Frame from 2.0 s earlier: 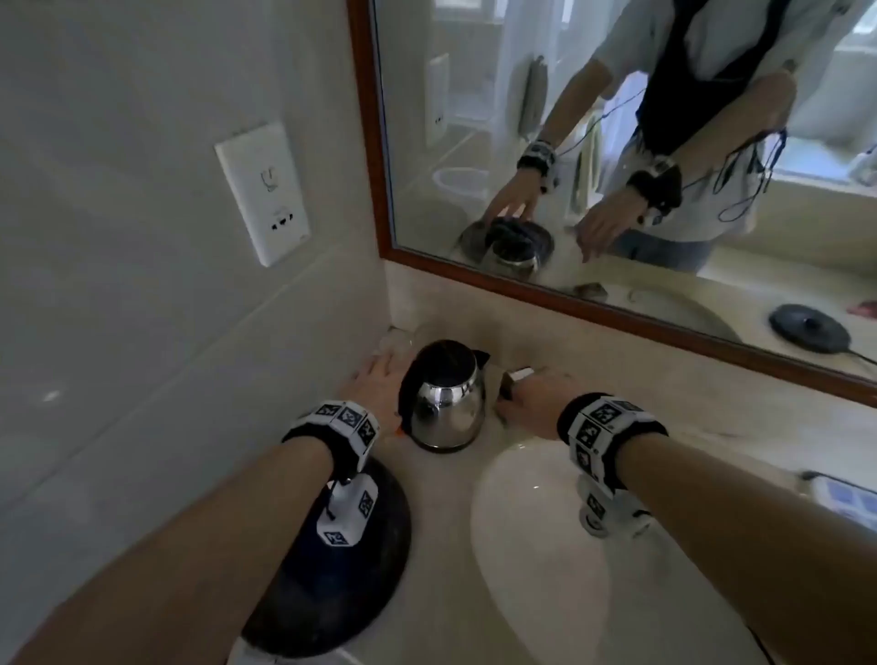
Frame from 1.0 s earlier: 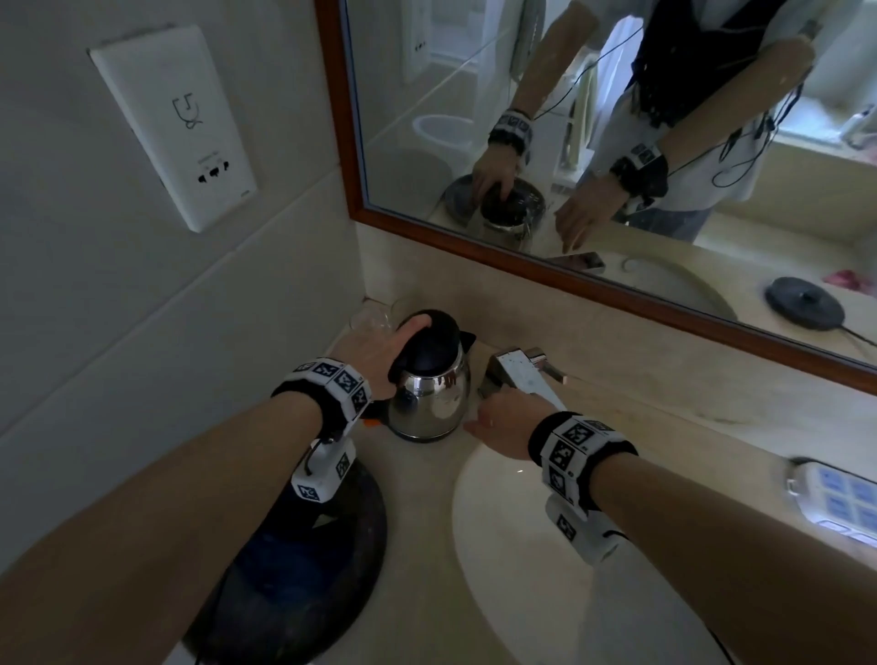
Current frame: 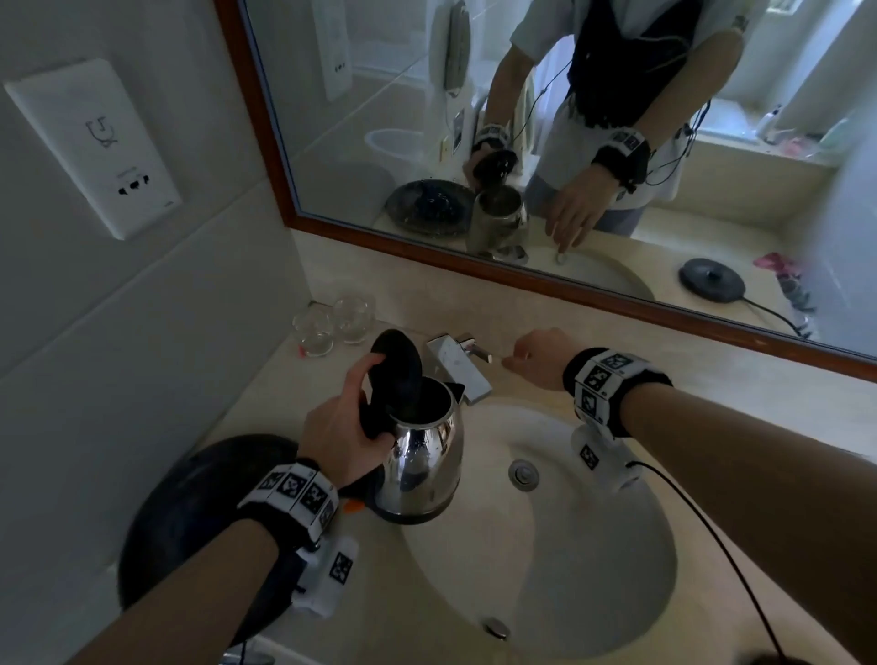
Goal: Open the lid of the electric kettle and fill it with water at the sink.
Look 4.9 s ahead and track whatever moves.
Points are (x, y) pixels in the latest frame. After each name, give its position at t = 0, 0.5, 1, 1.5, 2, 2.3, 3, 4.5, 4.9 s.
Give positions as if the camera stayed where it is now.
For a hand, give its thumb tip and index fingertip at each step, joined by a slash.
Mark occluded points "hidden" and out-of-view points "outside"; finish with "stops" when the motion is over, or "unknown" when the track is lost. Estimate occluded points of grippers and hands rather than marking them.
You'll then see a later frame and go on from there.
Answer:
steel electric kettle with black lid and handle: (415, 450) (491, 490) (475, 446) (479, 438) stops
left hand: (386, 432)/(379, 357) (459, 478)/(453, 407) (445, 445)/(434, 384) (450, 435)/(436, 375) stops
right hand: (503, 355)/(523, 369) (504, 375)/(514, 366) (482, 354)/(489, 363) stops

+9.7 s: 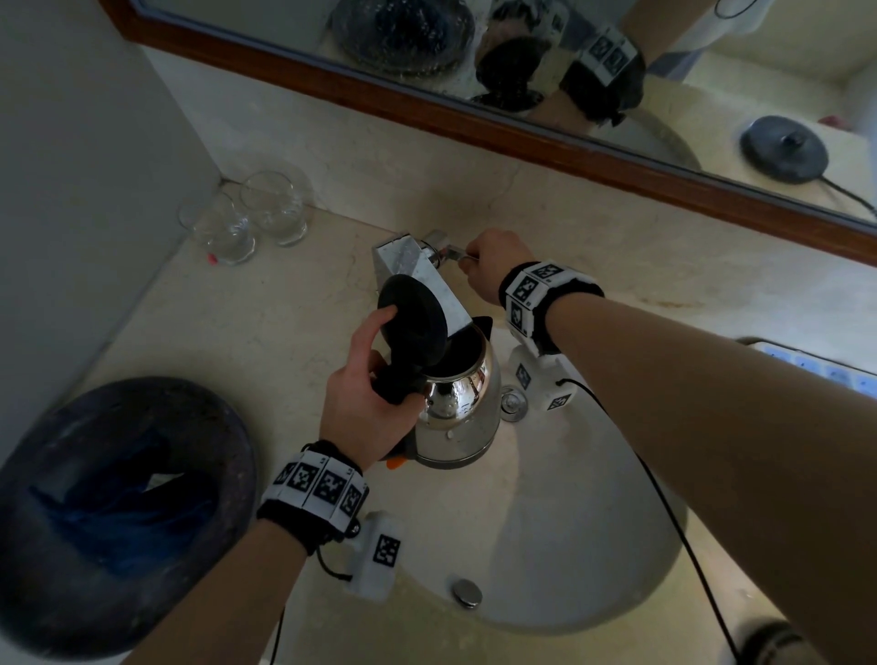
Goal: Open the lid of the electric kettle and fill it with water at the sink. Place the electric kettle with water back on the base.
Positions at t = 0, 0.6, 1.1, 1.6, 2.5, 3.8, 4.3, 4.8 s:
steel electric kettle with black lid and handle: (451, 395) (447, 395) (447, 396) (448, 394) (456, 427) outside (820, 618) (786, 648)
left hand: (415, 389)/(389, 308) (412, 388)/(385, 309) (415, 390)/(389, 311) (417, 385)/(393, 307) (411, 427)/(422, 339) outside outside outside
right hand: (465, 258)/(472, 273) (466, 259)/(472, 272) (467, 259)/(473, 271) (462, 262)/(472, 270) (510, 395)/(513, 402) outside outside outside

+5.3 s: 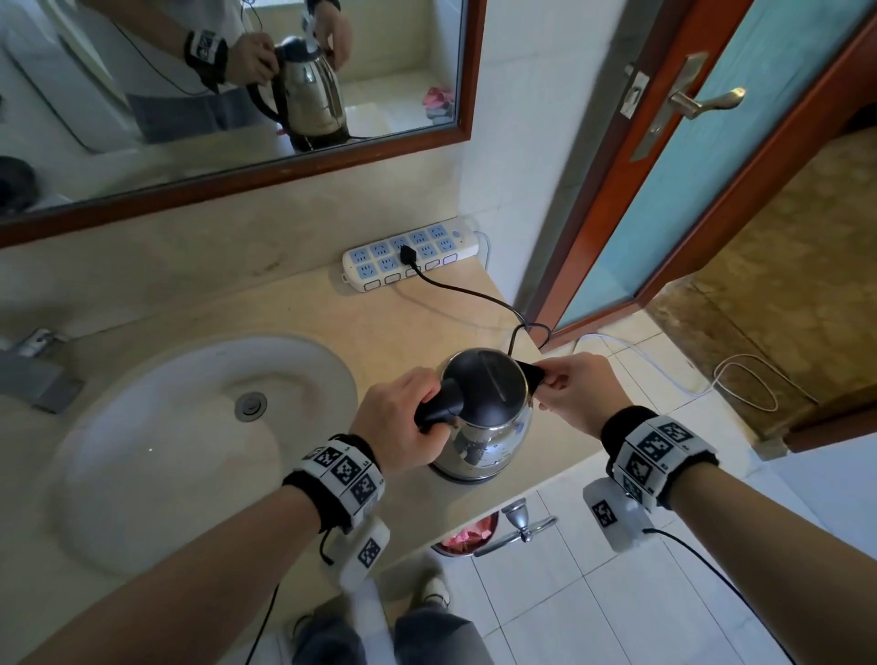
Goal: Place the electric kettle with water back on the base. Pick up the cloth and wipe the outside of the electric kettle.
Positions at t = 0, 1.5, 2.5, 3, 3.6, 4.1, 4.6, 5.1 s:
steel electric kettle with black lid and handle: (480, 415) hidden (472, 422) (472, 422) (462, 401) (467, 391) stops
dark blue cloth: hidden outside (99, 348) (614, 427) (509, 440) (500, 455) (440, 449) (437, 470)
left hand: (434, 421)/(424, 406) outside outside (513, 425)/(514, 431) (524, 387)/(535, 373) (498, 409)/(496, 361) (458, 421)/(422, 405) (460, 435)/(425, 413)
right hand: (543, 387)/(534, 397) outside (39, 383)/(42, 339) (617, 451)/(630, 408) (543, 448)/(548, 428) (486, 475)/(530, 461) (408, 468)/(426, 456) (414, 491)/(426, 473)

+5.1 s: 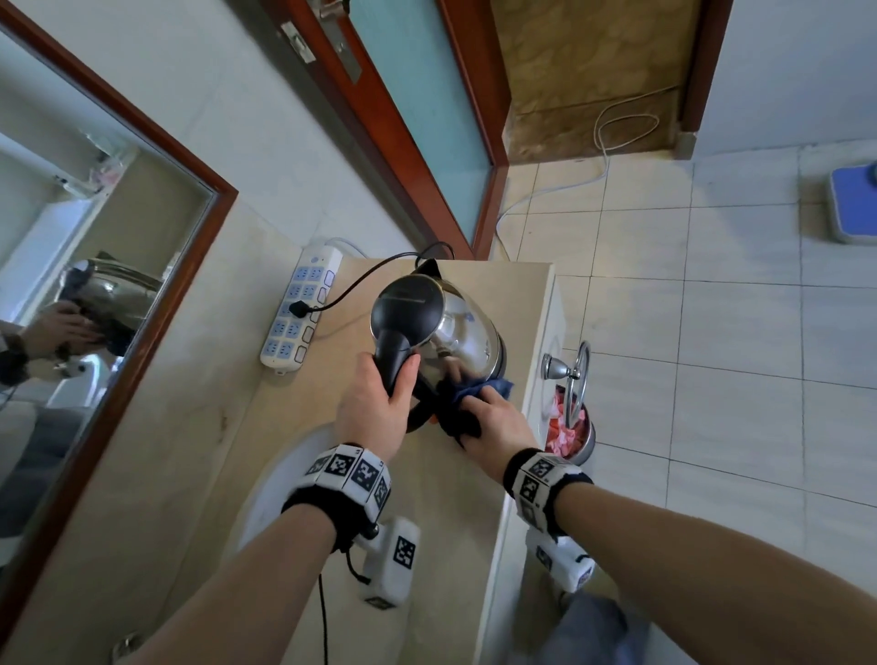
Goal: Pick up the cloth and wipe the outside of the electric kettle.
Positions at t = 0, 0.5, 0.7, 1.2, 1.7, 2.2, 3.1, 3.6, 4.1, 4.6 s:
steel electric kettle with black lid and handle: (434, 333) (426, 338) (425, 345) (417, 360) (413, 371) (412, 380) (408, 400) (407, 399) (404, 396) (404, 391)
dark blue cloth: (466, 404) (497, 357) (471, 300) (451, 280) (467, 293) (472, 304) (456, 312) (430, 297) (421, 296) (448, 310)
left hand: (418, 356)/(391, 374) (416, 365)/(390, 373) (413, 384)/(391, 388) (407, 391)/(398, 397) (376, 379)/(363, 374) (355, 343)/(360, 336) (363, 311)/(381, 281) (361, 313)/(381, 283) (355, 320)/(370, 300) (352, 323)/(358, 321)
right hand: (457, 431)/(453, 412) (500, 361)/(510, 339) (481, 314)/(476, 281) (462, 279)/(448, 283) (475, 277)/(451, 276) (477, 287)/(457, 291) (432, 289)/(425, 297) (412, 275)/(413, 299) (417, 280)/(404, 294) (452, 292)/(439, 301)

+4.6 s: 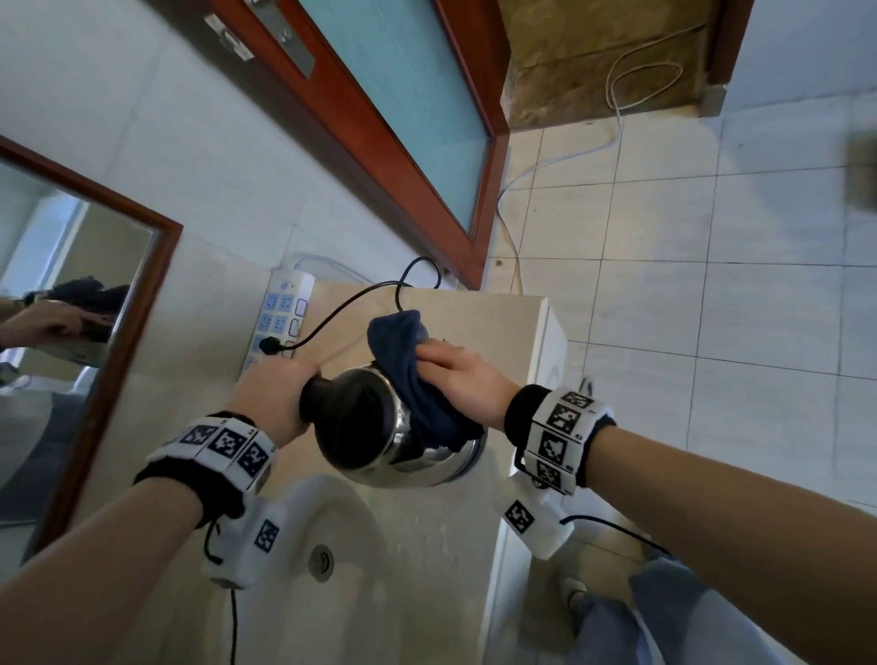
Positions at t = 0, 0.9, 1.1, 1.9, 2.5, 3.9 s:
steel electric kettle with black lid and handle: (391, 426) (387, 425) (388, 432) (382, 442) (399, 448) hidden
dark blue cloth: (415, 381) (435, 380) (452, 389) (475, 417) (458, 411) outside
left hand: (308, 396)/(314, 392) (325, 495)/(304, 502) (360, 518)/(350, 531) (397, 505)/(391, 524) (383, 518)/(324, 482) outside
right hand: (418, 362)/(405, 368) (443, 374)/(423, 361) (456, 385)/(446, 378) (475, 420)/(473, 421) (442, 369)/(436, 374) outside

